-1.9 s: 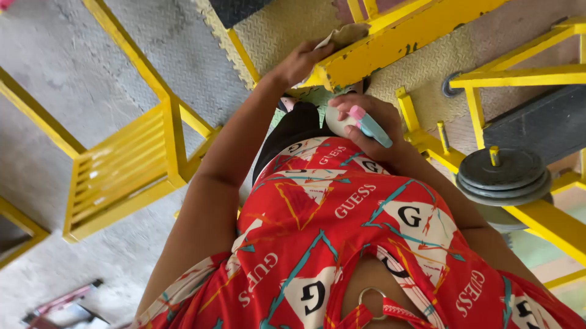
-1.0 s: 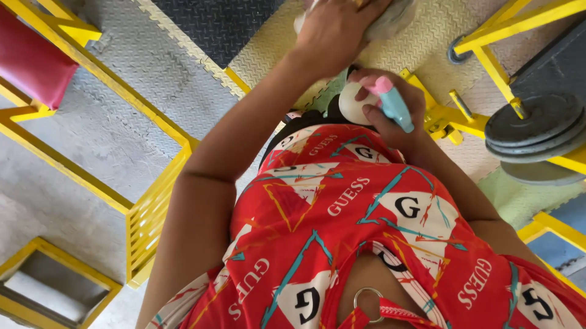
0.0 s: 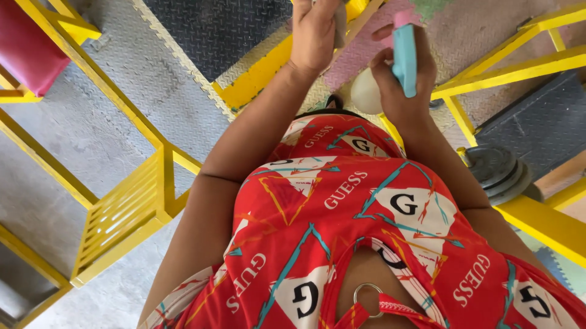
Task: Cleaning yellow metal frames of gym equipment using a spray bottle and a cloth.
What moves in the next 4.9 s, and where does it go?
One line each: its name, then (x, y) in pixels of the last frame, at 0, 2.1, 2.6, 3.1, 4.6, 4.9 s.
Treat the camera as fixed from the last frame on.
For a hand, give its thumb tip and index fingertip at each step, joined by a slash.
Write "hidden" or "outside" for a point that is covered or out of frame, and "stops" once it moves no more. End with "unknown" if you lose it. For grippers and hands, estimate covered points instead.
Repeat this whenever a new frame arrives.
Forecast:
white spray bottle with blue and pink trigger head: (392, 73) (422, 61) (380, 32) (366, 44) (473, 24) (532, 12)
grey-beige cleaning cloth: (340, 23) outside outside outside hidden outside
right hand: (377, 62)/(387, 39) (401, 54)/(412, 26) (361, 31)/outside (348, 34)/(357, 5) (444, 14)/outside (493, 23)/outside

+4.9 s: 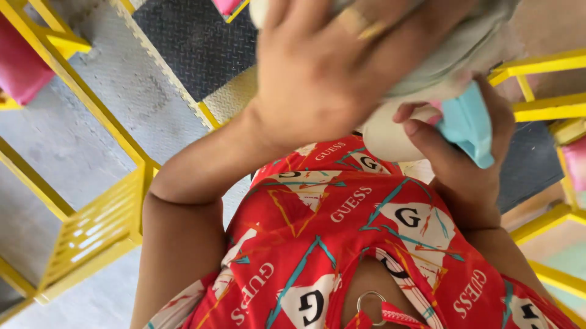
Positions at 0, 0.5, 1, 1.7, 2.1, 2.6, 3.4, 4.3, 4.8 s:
white spray bottle with blue and pink trigger head: (435, 123) (483, 80) (445, 85) (457, 85) (446, 97) (439, 108) (406, 128) (436, 107) (496, 22)
grey-beige cleaning cloth: (444, 55) (412, 19) (329, 68) (406, 8) (332, 73) outside (367, 49) (395, 46) (306, 78)
left hand: (386, 61)/(434, 7) (358, 46)/(382, 5) (341, 86)/(339, 70) (376, 44)/(383, 14) (336, 89)/(339, 79) (392, 35)/outside (358, 79)/(368, 48) (363, 58)/(371, 26) (357, 56)/(328, 51)
right hand: (406, 127)/(433, 94) (454, 84)/(454, 57) (425, 86)/(412, 73) (433, 91)/(430, 67) (425, 99)/(420, 78) (419, 112)/(417, 87) (388, 127)/(382, 107) (414, 105)/(416, 84) (476, 37)/(464, 13)

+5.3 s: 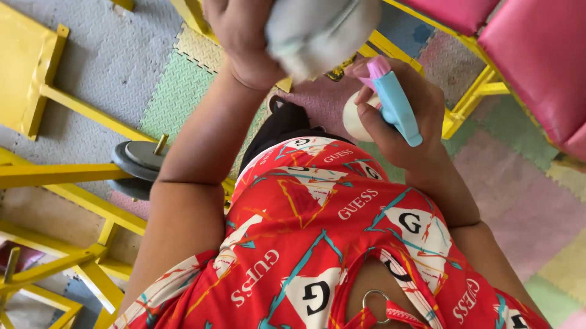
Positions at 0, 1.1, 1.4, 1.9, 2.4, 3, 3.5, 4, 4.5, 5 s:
white spray bottle with blue and pink trigger head: (383, 107) (446, 33) (472, 16) (477, 37) (486, 54) (460, 93) (453, 108) (442, 101) (419, 79) (414, 56)
grey-beige cleaning cloth: hidden (341, 23) outside (344, 29) (347, 36) (351, 44) (318, 82) (350, 62) (350, 76) (304, 76)
right hand: (363, 102)/(366, 72) (409, 42)/(396, 11) (446, 31)/(429, 14) (453, 55)/(437, 39) (460, 69)/(450, 48) (435, 101)/(424, 83) (426, 112)/(421, 87) (418, 108)/(412, 90) (400, 84)/(387, 64) (398, 65)/(379, 51)

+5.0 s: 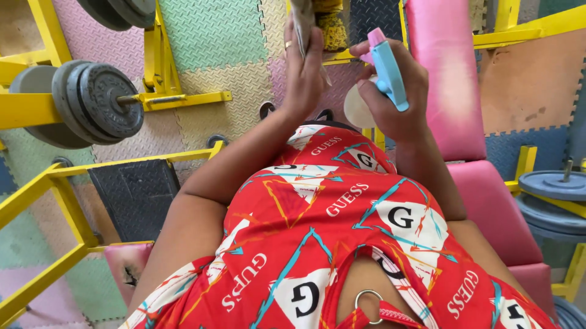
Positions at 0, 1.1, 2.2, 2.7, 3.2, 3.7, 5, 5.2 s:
white spray bottle with blue and pink trigger head: (379, 84) (377, 95) (297, 82) (300, 66) (293, 64) (294, 39) (282, 15) (282, 16)
grey-beige cleaning cloth: (304, 26) (358, 49) (424, 27) (366, 23) (359, 26) (354, 1) outside outside
left hand: (308, 45)/(294, 21) (348, 72)/(331, 45) (320, 83)/(298, 34) (317, 68)/(312, 21) (327, 72)/(302, 21) (308, 46)/outside (312, 27)/outside (314, 24)/outside
right hand: (365, 81)/(363, 49) (364, 100)/(358, 68) (447, 20)/outside (353, 32)/(355, 14) (347, 35)/(346, 29) outside outside outside

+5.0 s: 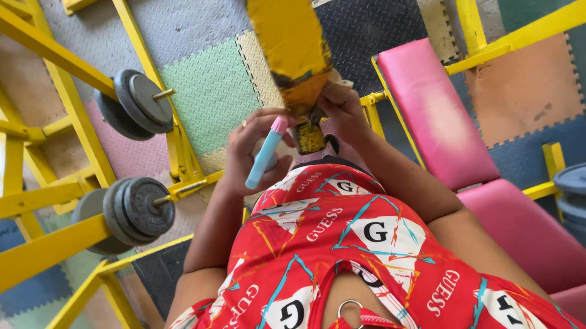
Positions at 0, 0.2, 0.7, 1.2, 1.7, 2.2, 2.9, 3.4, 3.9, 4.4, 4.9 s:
white spray bottle with blue and pink trigger head: (266, 157) (266, 158) (247, 135) (262, 133) (261, 139) (243, 147) (237, 113) (209, 50) outside outside outside
grey-beige cleaning cloth: (337, 82) (339, 31) (314, 47) (352, 93) (379, 94) (299, 135) (247, 129) (245, 34) outside (261, 18) outside
left hand: (289, 156)/(287, 123) (290, 154)/(286, 126) (269, 125)/(249, 102) (282, 121)/(264, 97) (275, 136)/(270, 108) (253, 154)/(262, 124) (243, 123)/(256, 91) (232, 56)/(222, 26) outside outside outside
right hand: (319, 99)/(310, 92) (327, 64)/(318, 47) (302, 70)/(290, 57) (320, 106)/(311, 99) (350, 102)/(352, 79) (294, 151)/(290, 133) (249, 142)/(247, 114) (230, 67)/(228, 29) outside (250, 28)/(261, 3) outside

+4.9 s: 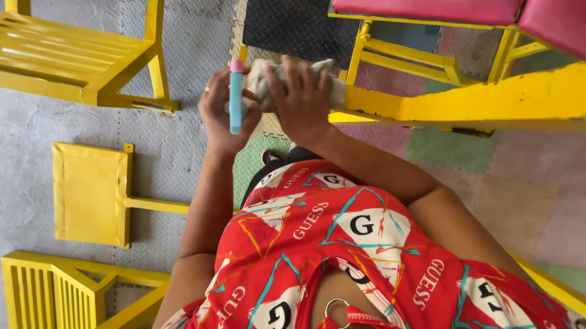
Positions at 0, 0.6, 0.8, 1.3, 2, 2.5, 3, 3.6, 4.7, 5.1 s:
white spray bottle with blue and pink trigger head: (237, 104) (245, 75) (235, 54) (211, 24) (248, 26) (278, 32) (307, 41) (300, 51) (274, 51) (252, 56)
grey-beige cleaning cloth: (291, 84) (340, 81) (294, 70) (270, 77) (299, 90) (287, 88) (344, 102) (353, 106) (365, 93) (324, 85)
left hand: (252, 103)/(240, 65) (255, 80)/(265, 36) (247, 64)/(266, 22) (220, 39)/(246, 7) (251, 44)/(288, 26) (281, 48)/(317, 33) (305, 54)/(341, 47) (298, 64)/(320, 57) (276, 63)/(304, 41) (260, 64)/(283, 42)
right hand: (267, 98)/(267, 67) (329, 87)/(339, 79) (288, 73)/(296, 67) (257, 88)/(257, 78) (281, 97)/(286, 81) (272, 96)/(274, 71) (319, 103)/(334, 87) (325, 109)/(367, 113) (348, 98)/(377, 90) (305, 90)/(322, 71)

